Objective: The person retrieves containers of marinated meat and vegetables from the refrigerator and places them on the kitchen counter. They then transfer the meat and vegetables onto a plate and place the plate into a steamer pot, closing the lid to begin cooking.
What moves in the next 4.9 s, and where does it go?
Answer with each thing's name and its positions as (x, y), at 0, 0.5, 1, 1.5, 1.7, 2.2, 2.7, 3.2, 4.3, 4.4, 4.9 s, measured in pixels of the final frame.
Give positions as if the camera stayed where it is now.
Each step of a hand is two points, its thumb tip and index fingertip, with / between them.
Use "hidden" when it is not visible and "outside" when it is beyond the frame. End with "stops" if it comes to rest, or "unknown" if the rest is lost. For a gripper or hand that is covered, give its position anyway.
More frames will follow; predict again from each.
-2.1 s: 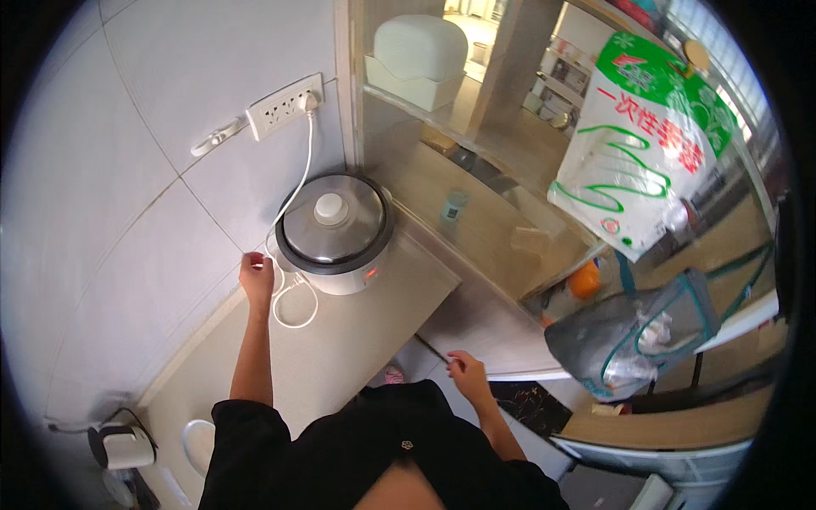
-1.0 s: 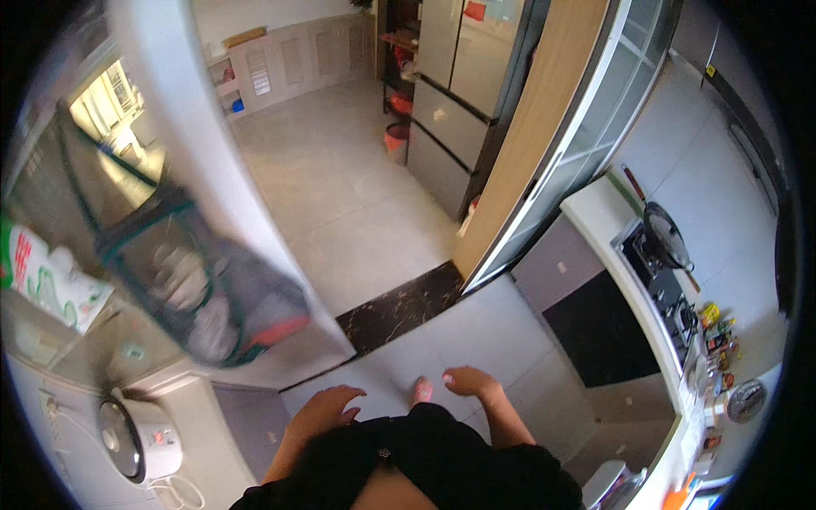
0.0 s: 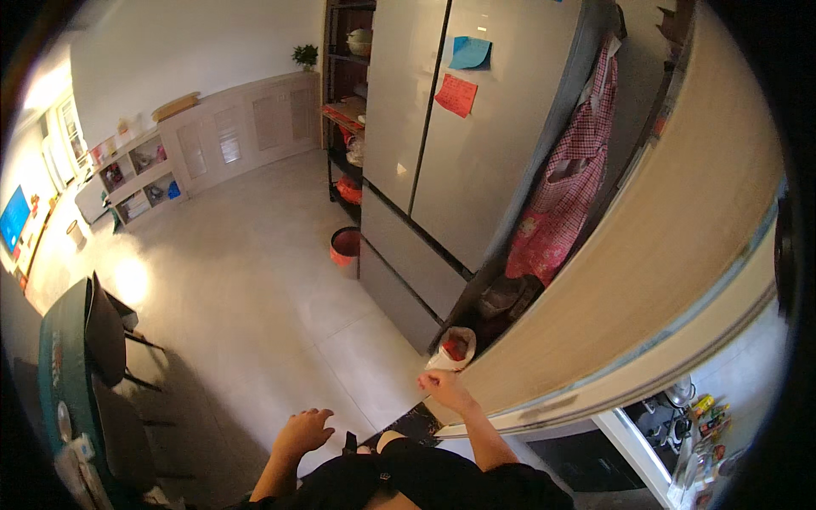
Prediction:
fridge door with sticky notes: (491, 134) (491, 134) (510, 127) (545, 144) (574, 157) (561, 139) stops
plain silver fridge door: (402, 102) (402, 102) (402, 102) (402, 102) (424, 89) (418, 79) (357, 61) (347, 58) stops
small clear container of marinated meat: hidden hidden hidden (536, 106) (536, 106) (536, 106) (536, 106) (538, 109) (436, 129) (434, 134) (398, 177)
large clear lidded food container: hidden hidden hidden (520, 121) (520, 121) (520, 121) (520, 121) (532, 134) (425, 162) (419, 166) (379, 202)
clear round plastic lid: hidden hidden hidden (537, 96) (537, 96) (537, 96) (537, 96) (539, 99) (435, 117) (433, 123) (399, 166)
left hand: (332, 430)/(329, 414) (336, 315)/(335, 305) (328, 247)/(336, 246) (392, 223)/(396, 224) (403, 228)/(407, 230) (390, 219)/(397, 218) (316, 201)/(326, 205) (314, 201)/(320, 208) (436, 117)/(433, 128) (434, 123)/(431, 133) (393, 159)/(404, 176)
right hand: (424, 380)/(421, 380) (418, 252)/(422, 247) (417, 247)/(420, 246) (431, 326)/(432, 319) (451, 348)/(453, 344) (407, 310)/(402, 311) (506, 129)/(514, 131) (540, 125)/(543, 130) (445, 166)/(458, 164) (442, 170)/(455, 168) (408, 203)/(416, 202)

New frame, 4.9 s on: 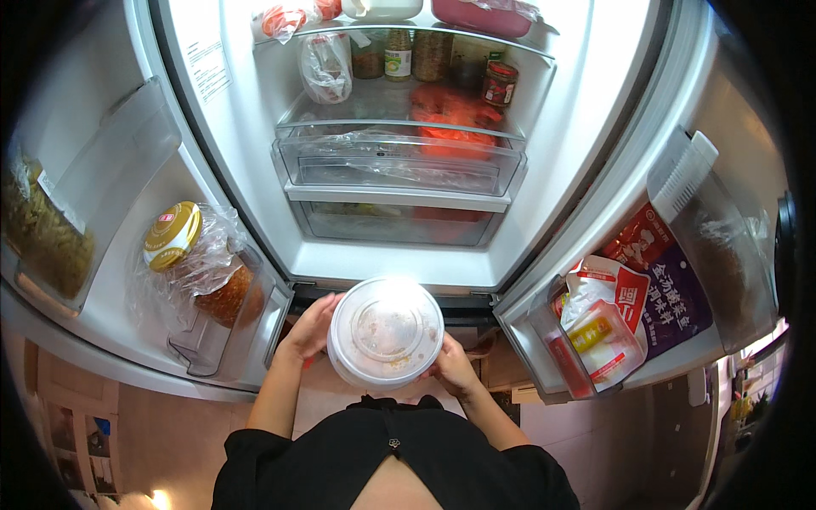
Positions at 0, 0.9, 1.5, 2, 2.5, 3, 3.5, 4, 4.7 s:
plain silver fridge door: (96, 204) (96, 204) (96, 204) (96, 204) (96, 204) (96, 204) (132, 276) (168, 279) (221, 168)
small clear container of marinated meat: (388, 334) (325, 327) (324, 325) (341, 333) (361, 408) outside outside (233, 503) (250, 470)
large clear lidded food container: (380, 372) (351, 364) (353, 354) (365, 364) (370, 418) hidden hidden hidden (286, 477)
white lidded bowl with handle: (381, 8) (381, 8) outside (402, 25) (430, 311) (301, 461) (94, 341) (123, 328) (445, 419)
clear round plastic lid: (388, 328) (322, 323) (320, 322) (337, 331) (358, 412) outside outside (228, 507) (245, 475)
left hand: (330, 295)/(355, 296) (294, 353)/(324, 341) (297, 347)/(318, 330) (305, 344)/(333, 334) (322, 405)/(349, 396) outside/(293, 488) outside/(236, 503) outside/(229, 496) (229, 473)/(245, 458)
right hand: (423, 345)/(417, 324) (399, 105)/(392, 97) outside (468, 32)/(459, 55) (523, 345)/(501, 367) (350, 498)/(346, 498) (97, 360)/(119, 351) (116, 351)/(144, 347) (493, 465)/(476, 465)

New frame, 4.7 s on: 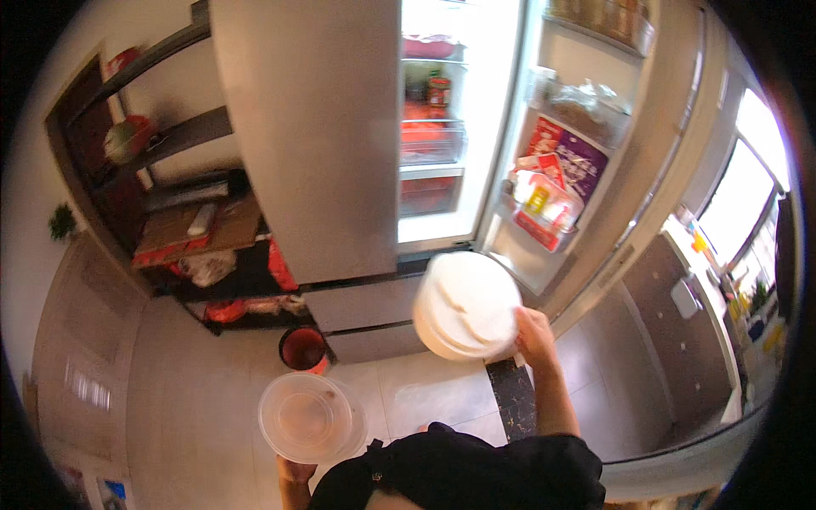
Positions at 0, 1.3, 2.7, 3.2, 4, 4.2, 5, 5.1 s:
fridge door with sticky notes: (580, 121) (553, 126) (475, 136) (469, 148) (469, 148) (469, 148) hidden hidden
small clear container of marinated meat: (309, 418) (345, 376) (362, 377) (341, 359) (553, 323) (597, 322) (701, 345) (709, 353)
large clear lidded food container: (342, 427) (386, 386) (402, 386) (371, 374) (575, 347) (614, 347) (706, 356) (713, 363)
white lidded bowl with handle: (467, 306) (625, 238) (478, 238) (402, 244) (636, 368) (659, 380) (714, 410) (716, 423)
clear round plastic lid: (306, 418) (342, 374) (359, 376) (340, 359) (552, 321) (596, 320) (702, 344) (709, 352)
left hand: (284, 436)/(298, 418) (328, 394)/(344, 380) (346, 399)/(358, 378) (316, 374)/(330, 361) (546, 340)/(546, 334) (591, 344)/(592, 331) (699, 331)/(699, 341) (708, 337)/(707, 348)
right hand: (517, 306)/(505, 316) (648, 253)/(641, 274) (510, 246)/(513, 265) (428, 260)/(427, 279) (638, 393)/(626, 404) (660, 402)/(647, 410) (706, 418)/(702, 415) (709, 428)/(705, 424)

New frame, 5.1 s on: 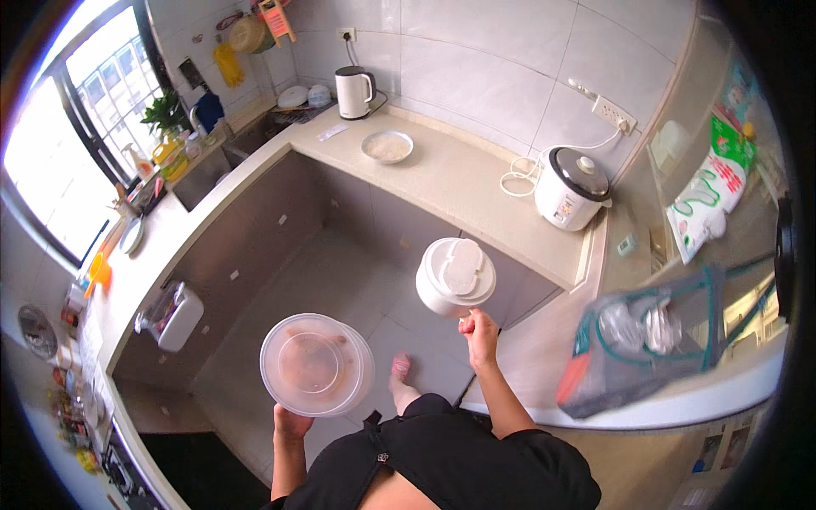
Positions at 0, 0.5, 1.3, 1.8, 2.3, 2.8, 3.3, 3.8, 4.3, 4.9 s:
small clear container of marinated meat: (312, 365) (358, 218) (439, 148) (443, 144) (474, 152) (475, 188) (461, 185) (451, 150) (441, 143) (441, 155)
large clear lidded food container: (351, 372) (379, 233) (424, 165) (428, 166) (435, 167) (435, 167) (426, 157) (404, 145) stops
white lidded bowl with handle: (455, 275) (471, 186) (482, 153) stops
clear round plastic lid: (311, 363) (358, 211) (440, 148) (444, 146) (475, 152) (475, 185) (462, 182) (452, 149) (443, 142) (449, 119)
round metal dish of rice: (388, 148) (388, 148) (388, 148) (388, 148) (389, 145) (395, 131) stops
left hand: (288, 390)/(303, 370) (331, 243)/(350, 239) (413, 164)/(425, 167) (419, 175)/(418, 177) (376, 175)/(373, 175) (381, 154)/(381, 154) (407, 169)/(407, 174) (392, 162)/(401, 176) (418, 144)/(437, 166) (418, 150)/(431, 170)
right hand: (475, 308)/(471, 326) (475, 204)/(468, 212) (459, 156)/(459, 160) (463, 158)/(460, 160) (494, 168)/(493, 170) (493, 206)/(491, 209) (476, 203)/(475, 205) (467, 169)/(463, 171) (463, 146)/(462, 145) (468, 139)/(468, 137)

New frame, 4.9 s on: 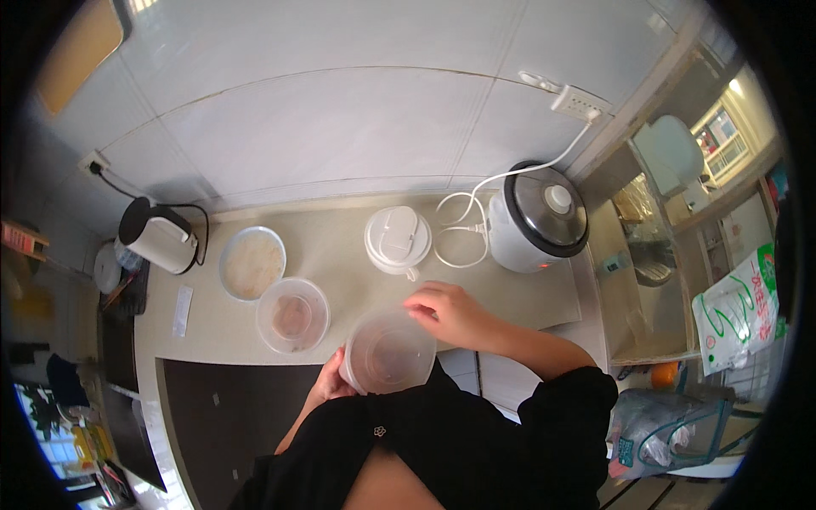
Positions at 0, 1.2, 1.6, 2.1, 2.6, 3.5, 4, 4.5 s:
white rice cooker: (538, 219) (538, 219) (538, 219) (538, 219) (532, 218) (533, 236) (534, 243) (534, 243)
small clear container of marinated meat: (386, 356) (313, 361) (368, 333) (374, 313) stops
clear round plastic lid: (391, 349) (345, 267) (331, 249) stops
left hand: (337, 346)/(362, 336) (295, 354)/(313, 343) (351, 332)/(354, 321) (355, 362)/(352, 356) (476, 217)/(479, 222) (483, 247)/(483, 250) (415, 327)/(416, 324) (373, 375)/(374, 373)
right hand: (415, 313)/(411, 306) (352, 293)/(350, 287) (410, 310)/(392, 316) (528, 269)/(525, 270) (577, 226)/(569, 228) (583, 254)/(578, 252) (518, 186)/(513, 186) (498, 166)/(498, 166)

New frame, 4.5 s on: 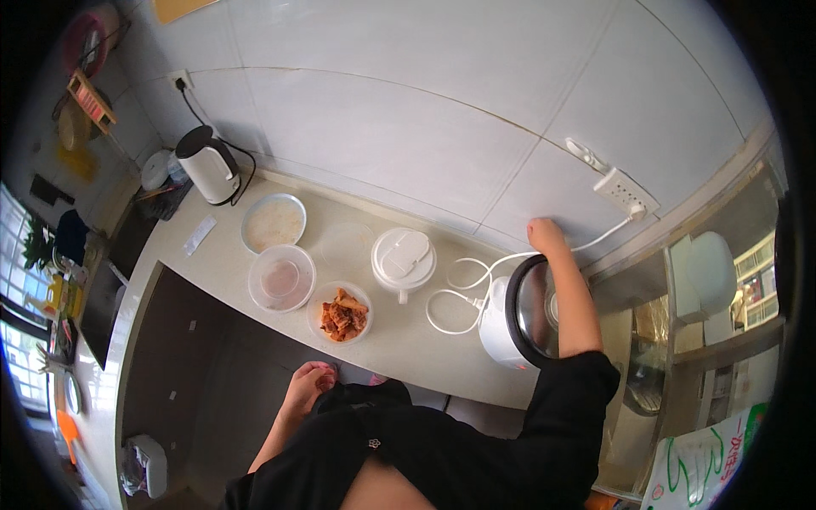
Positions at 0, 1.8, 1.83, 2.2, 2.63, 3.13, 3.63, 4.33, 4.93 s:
left hand: (324, 367)/(326, 366) (264, 400)/(266, 398) (264, 401)/(266, 400) (237, 442)/(239, 438) (202, 477)/(202, 477) (158, 406)/(158, 402) (128, 340)/(131, 337) (118, 335)/(120, 335) (102, 388)/(104, 388)
right hand: (531, 233)/(532, 233) (387, 337)/(386, 338) (387, 342)/(385, 345) (289, 378)/(287, 381) (229, 411)/(233, 416) (195, 355)/(198, 360) (161, 282)/(162, 285) (173, 176)/(174, 175) (174, 166)/(175, 169)

